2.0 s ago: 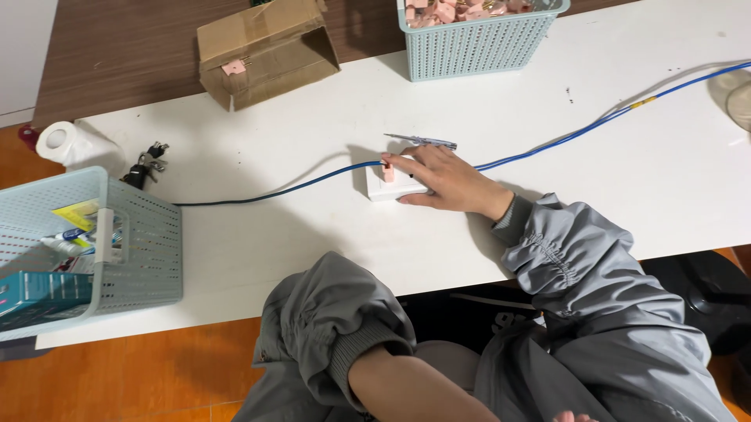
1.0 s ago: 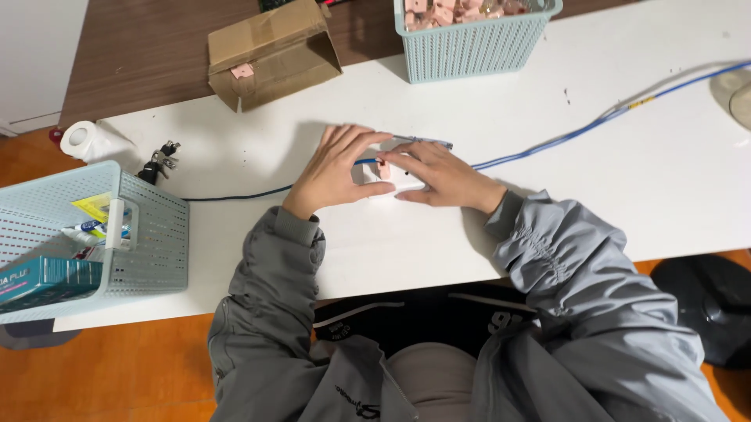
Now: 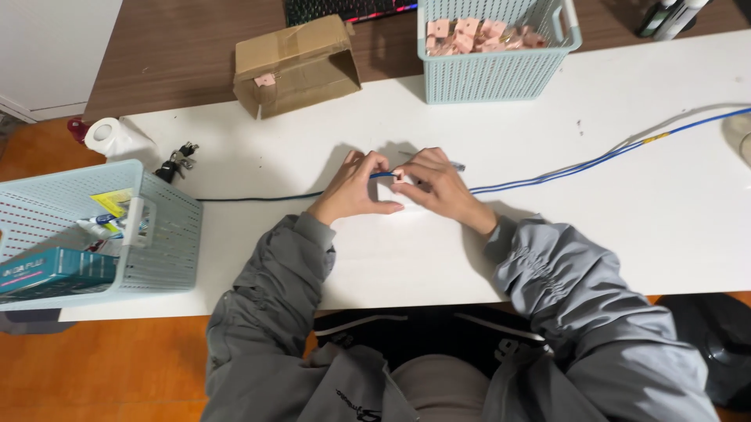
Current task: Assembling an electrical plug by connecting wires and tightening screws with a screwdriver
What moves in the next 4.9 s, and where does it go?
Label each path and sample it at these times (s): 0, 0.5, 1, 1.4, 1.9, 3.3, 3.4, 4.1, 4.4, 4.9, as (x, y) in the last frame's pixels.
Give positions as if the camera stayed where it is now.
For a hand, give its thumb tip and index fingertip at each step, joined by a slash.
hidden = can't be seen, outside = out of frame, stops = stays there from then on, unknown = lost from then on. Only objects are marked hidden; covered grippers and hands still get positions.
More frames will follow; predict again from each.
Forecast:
pink plug on blue cable: (399, 178) (419, 165) (419, 176) (417, 175) (417, 177) stops
right hand: (395, 187)/(396, 176) (412, 177)/(413, 165) (413, 185)/(411, 169) (409, 185)/(412, 171) (400, 192)/(396, 170) (406, 196)/(403, 174) stops

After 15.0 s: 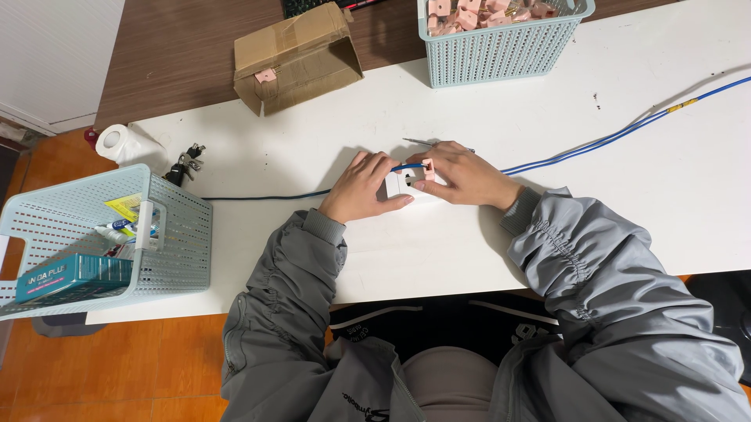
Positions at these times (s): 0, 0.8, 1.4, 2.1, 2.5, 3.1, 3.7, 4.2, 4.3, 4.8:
pink plug on blue cable: (428, 169) (428, 169) (428, 166) (427, 166) (429, 161) (435, 171) (404, 159) (381, 139) (383, 143) (385, 132)
white socket box: (414, 182) (414, 182) (414, 182) (414, 182) (414, 182) (414, 182) (418, 178) (447, 95) (451, 96) (457, 98)
left hand: (407, 201)/(398, 170) (408, 201)/(398, 169) (413, 196)/(401, 163) (410, 194)/(398, 163) (409, 196)/(400, 167) (410, 200)/(399, 168) (368, 166)/(374, 166) (344, 147)/(350, 149) (347, 149)/(353, 148) (357, 140)/(365, 138)
right hand: (414, 186)/(412, 163) (414, 188)/(410, 154) (418, 178)/(412, 158) (416, 178)/(418, 159) (416, 173)/(421, 161) (423, 179)/(424, 162) (411, 195)/(411, 144) (436, 118)/(445, 85) (440, 112)/(450, 83) (439, 150)/(445, 137)

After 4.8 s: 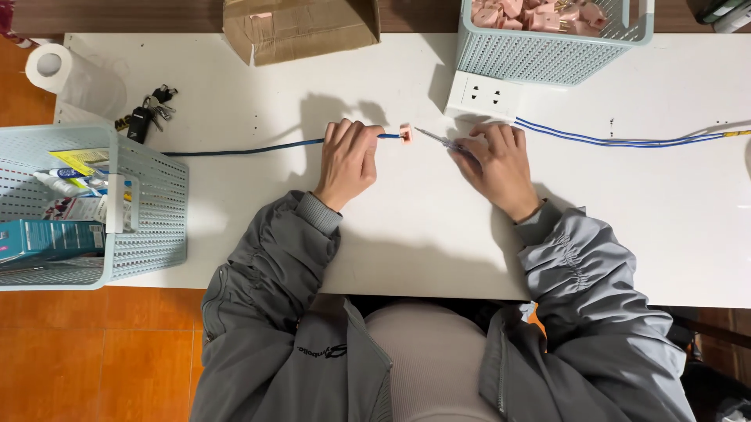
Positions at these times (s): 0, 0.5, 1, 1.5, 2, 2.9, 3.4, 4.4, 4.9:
pink plug on blue cable: (406, 134) (416, 168) (417, 159) (422, 170) (436, 163) (430, 163) (429, 165) (431, 165) (423, 171)
clear-handled tester screwdriver: (448, 143) (450, 150) (453, 157) (445, 155) (487, 137) (445, 145) (437, 153) (447, 155) (437, 157)
left hand: (373, 137)/(381, 135) (394, 162)/(401, 160) (395, 160)/(397, 161) (423, 179)/(420, 163) (431, 172)/(432, 159) (430, 171)/(420, 159) (429, 176)/(421, 162) (429, 177)/(417, 167) (423, 179)/(413, 171)
right hand: (453, 154)/(462, 142) (429, 160)/(416, 154) (429, 166)/(437, 155) (457, 159)/(453, 130) (487, 138)/(499, 118) (443, 148)/(451, 126) (436, 154)/(430, 141) (440, 158)/(442, 134) (430, 160)/(436, 136)

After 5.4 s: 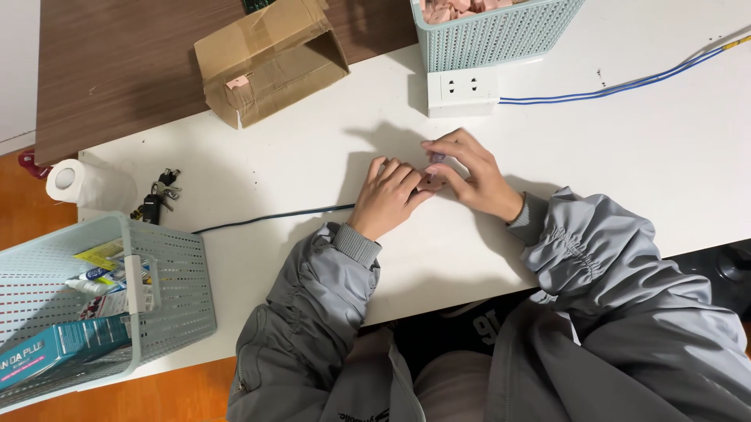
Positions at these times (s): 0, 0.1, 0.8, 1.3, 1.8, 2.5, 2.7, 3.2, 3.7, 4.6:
pink plug on blue cable: (428, 182) (426, 187) (425, 184) (421, 190) (422, 181) (376, 152) (374, 152) (407, 176) (420, 190) (421, 184)
clear-handled tester screwdriver: (435, 161) (435, 161) (431, 167) (429, 177) (471, 140) (453, 181) (459, 183) (455, 175) (460, 181) (483, 145)
brass plug pin: hidden hidden hidden hidden (434, 178) (391, 147) (390, 146) (422, 177) (437, 189) (452, 169)
left hand: (432, 195)/(417, 184) (431, 198)/(417, 186) (429, 199)/(416, 182) (427, 198)/(419, 184) (414, 171)/(419, 154) (361, 147)/(365, 132) (360, 146)/(361, 128) (398, 168)/(400, 155) (415, 202)/(413, 167) (428, 192)/(422, 180)
right hand: (431, 168)/(426, 145) (429, 171)/(424, 146) (425, 176)/(421, 153) (429, 181)/(422, 163) (450, 148)/(460, 112) (420, 201)/(413, 193) (421, 193)/(417, 184) (419, 196)/(417, 164) (430, 203)/(427, 180) (451, 152)/(454, 130)

